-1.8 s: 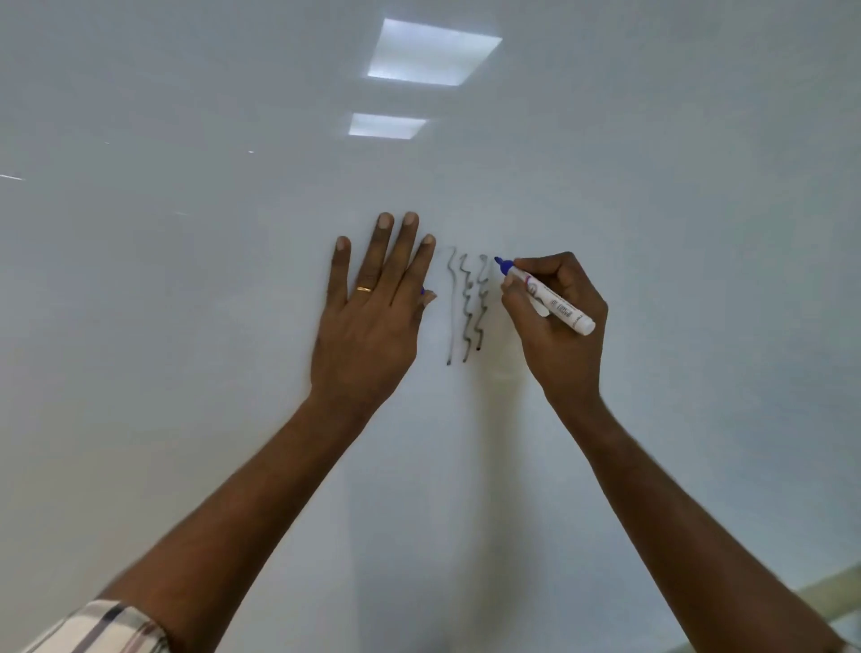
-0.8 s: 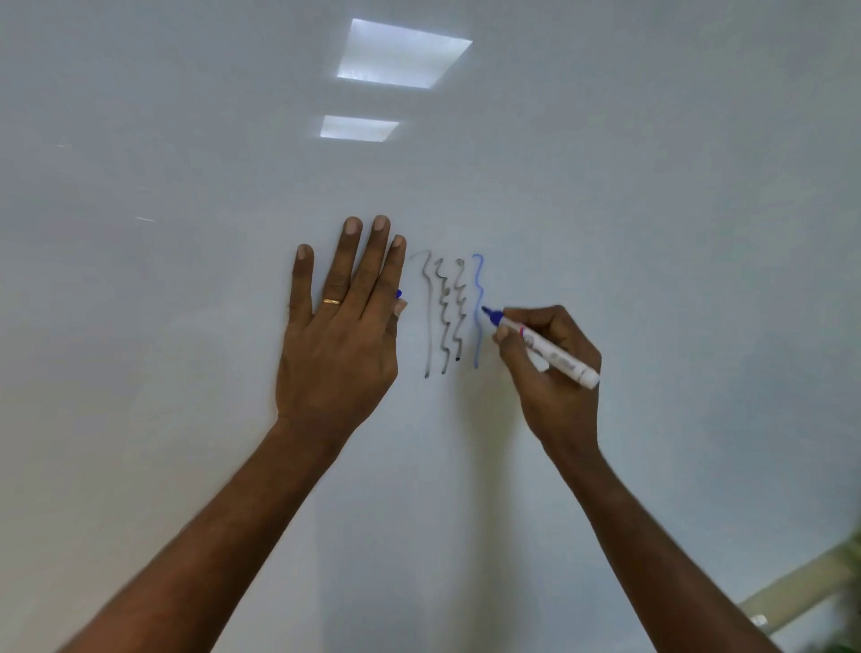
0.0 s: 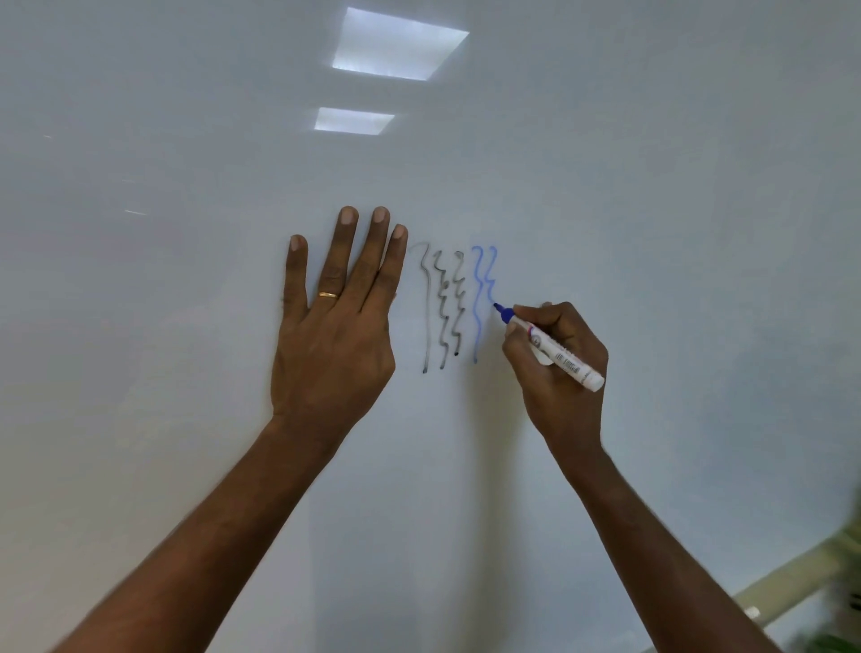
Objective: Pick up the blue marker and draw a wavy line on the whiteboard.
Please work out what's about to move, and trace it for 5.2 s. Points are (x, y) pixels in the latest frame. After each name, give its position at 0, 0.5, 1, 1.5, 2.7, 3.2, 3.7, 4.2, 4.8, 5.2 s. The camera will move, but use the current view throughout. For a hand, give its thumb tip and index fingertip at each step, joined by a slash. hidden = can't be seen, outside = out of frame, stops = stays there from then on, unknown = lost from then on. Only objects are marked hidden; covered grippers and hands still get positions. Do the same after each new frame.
blue marker with white barrel and red print: (550, 346) (554, 289) (560, 318) (568, 379) (564, 413) (523, 447) (493, 496) (456, 561) outside outside
blue cap of the red-print marker: (393, 284) (389, 281) (387, 281) (385, 282) (434, 404) (448, 441) (432, 486) (399, 568) outside outside
left hand: (366, 295)/(382, 221) (377, 285)/(363, 214) (379, 289)/(381, 233) (383, 286)/(365, 223) (435, 410)/(434, 392) (442, 448)/(440, 419) (434, 491)/(433, 465) (404, 580)/(400, 550) outside outside
right hand: (512, 345)/(514, 338) (523, 278)/(526, 269) (526, 307)/(529, 302) (529, 367)/(534, 360) (562, 416)/(545, 401) (534, 464)/(525, 438) (505, 507)/(497, 496) (476, 570)/(461, 545) outside outside

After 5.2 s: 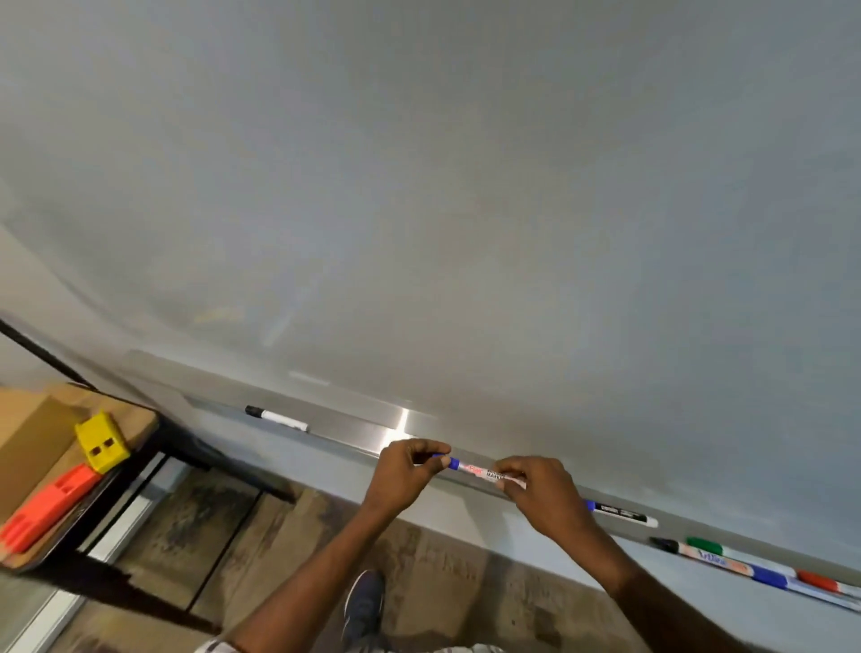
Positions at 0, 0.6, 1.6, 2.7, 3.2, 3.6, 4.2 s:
blue marker with white barrel and red print: (482, 473) (306, 414) (283, 412) stops
blue cap of the red-print marker: (451, 463) (285, 406) (262, 405) stops
left hand: (440, 460)/(441, 450) (285, 412)/(289, 401) (266, 419)/(269, 398) (336, 452)/(339, 415) (468, 573)/(475, 516) (566, 597)/(575, 540) (588, 521)/(596, 503)
right hand: (494, 478)/(485, 466) (329, 419)/(321, 412) (302, 442)/(296, 419) (356, 468)/(371, 430) (494, 594)/(530, 552) (599, 629)/(646, 588) (610, 550)/(614, 512)

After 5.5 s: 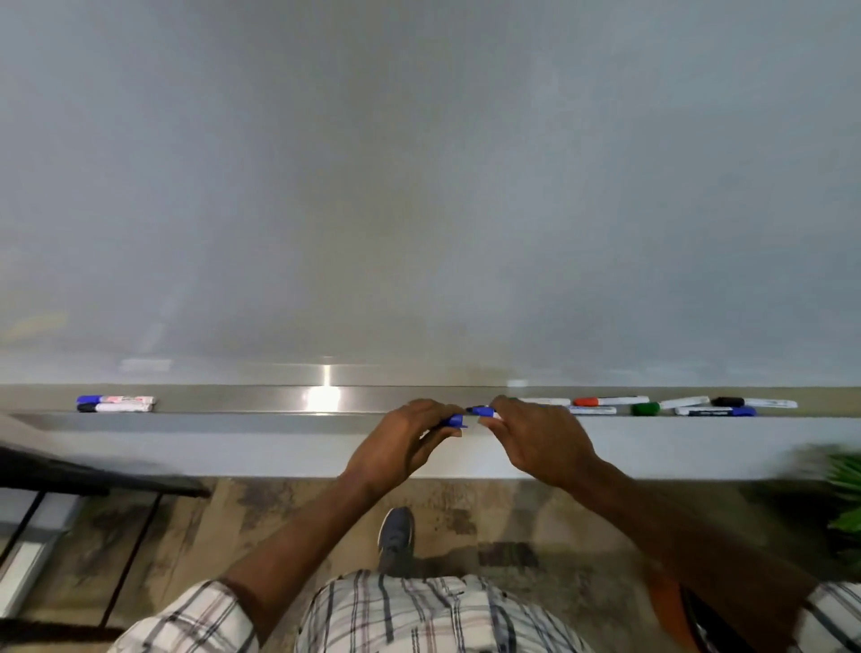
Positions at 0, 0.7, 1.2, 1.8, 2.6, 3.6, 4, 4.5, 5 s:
blue marker with black label: (490, 413) (527, 201) outside outside outside (644, 97) (609, 10) (621, 36) (559, 103)
blue cap of the black-label marker: (452, 421) (378, 186) hidden hidden hidden outside outside outside outside
left hand: (456, 427)/(460, 410) (394, 156)/(404, 141) outside outside outside outside outside outside outside
right hand: (484, 421)/(488, 403) (506, 177)/(498, 158) outside outside outside outside outside outside outside

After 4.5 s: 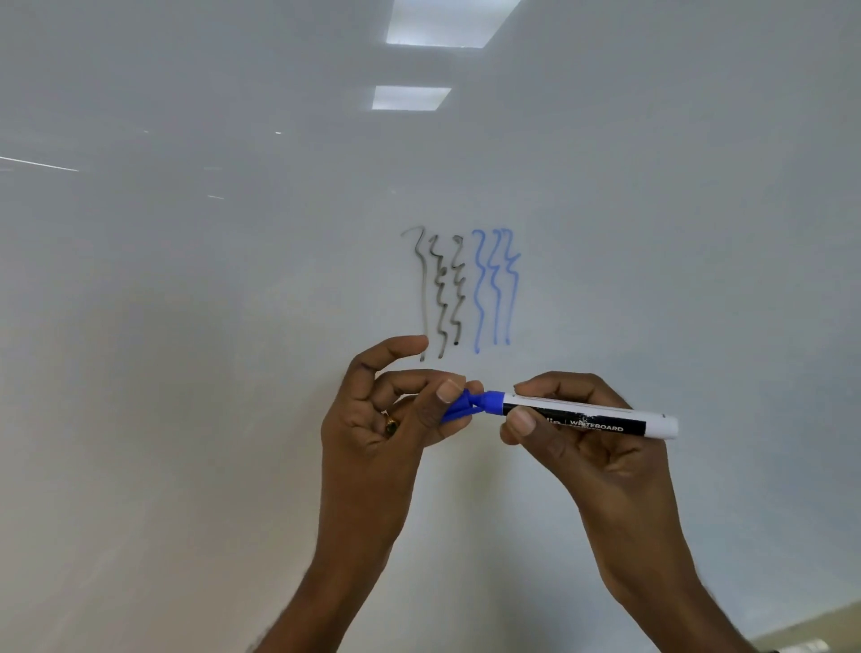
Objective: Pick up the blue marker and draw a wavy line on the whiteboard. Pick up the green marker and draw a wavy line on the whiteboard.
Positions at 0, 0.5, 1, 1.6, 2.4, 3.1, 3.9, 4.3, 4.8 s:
blue marker with black label: (572, 416) (552, 451) (574, 495) (577, 511) outside outside outside stops
blue cap of the black-label marker: (457, 407) (444, 420) (435, 470) (435, 504) outside outside hidden hidden hidden
left hand: (446, 382)/(440, 346) (434, 438)/(437, 391) (421, 475)/(438, 453) (438, 525)/(447, 494) outside outside outside outside outside
right hand: (521, 427)/(526, 403) (529, 474)/(499, 426) (504, 532)/(500, 483) (502, 565)/(497, 513) outside outside outside outside outside

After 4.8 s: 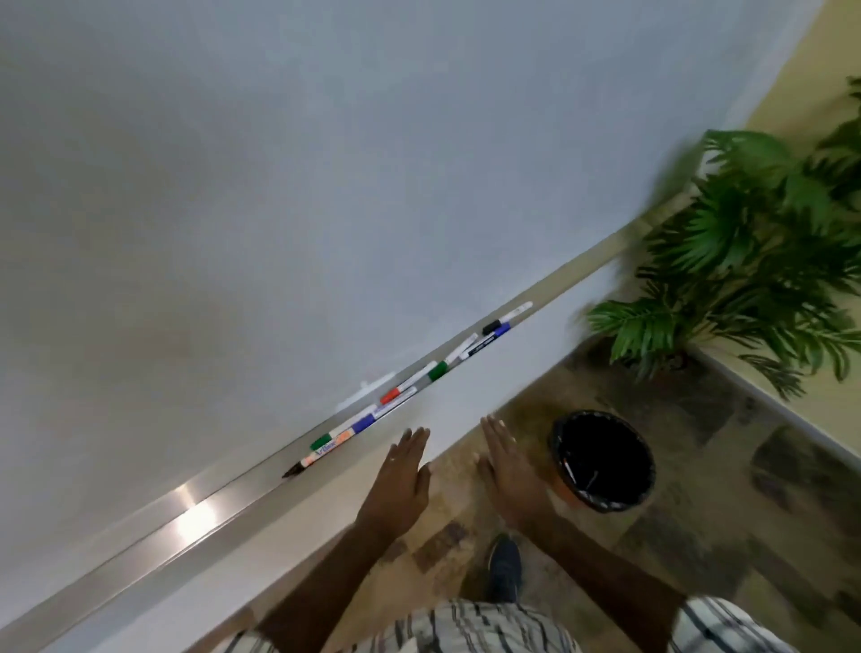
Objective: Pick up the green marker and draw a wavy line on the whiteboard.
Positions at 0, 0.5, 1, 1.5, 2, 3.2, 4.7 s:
black Artline 500 marker: (319, 454) (319, 454) (319, 454) (311, 459) (300, 452) outside outside
left hand: (425, 464)/(421, 427) (313, 506)/(298, 468) (300, 485)/(298, 449) (300, 473)/(303, 452) (273, 476)/(276, 459) unknown
right hand: (472, 449)/(480, 418) (339, 493)/(356, 446) (331, 476)/(312, 453) (334, 457)/(307, 444) (301, 449)/(300, 427) outside unknown

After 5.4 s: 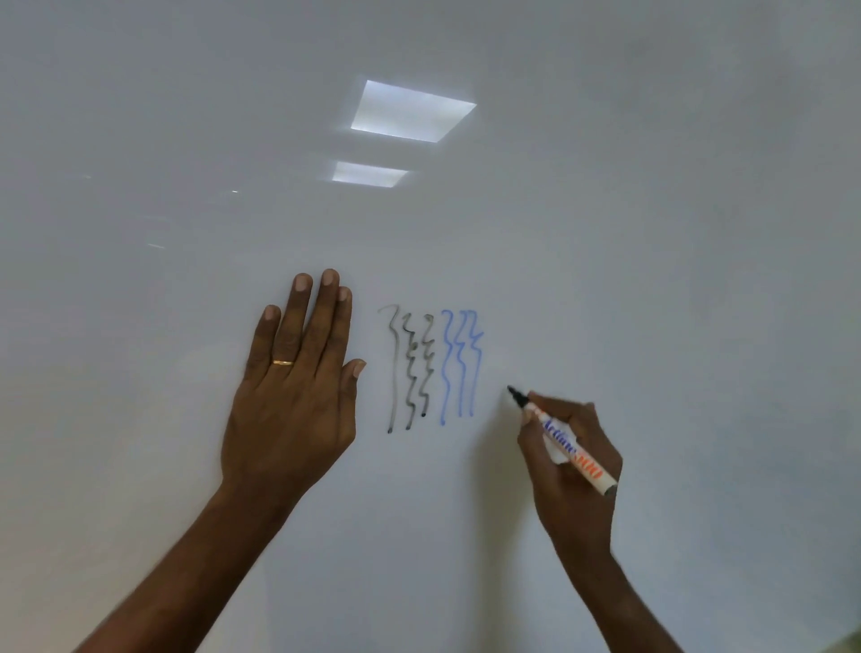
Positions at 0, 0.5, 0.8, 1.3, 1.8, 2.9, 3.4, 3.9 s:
black Artline 500 marker: (564, 440) (551, 431) (560, 461) (637, 514) outside outside outside outside
left hand: (346, 354)/(327, 285) (346, 354)/(327, 288) (347, 355)/(328, 289) (342, 446)/(368, 367) outside outside outside outside
right hand: (531, 410)/(531, 403) (518, 408)/(523, 397) (529, 434)/(528, 429) (606, 501)/(593, 480) outside outside outside outside

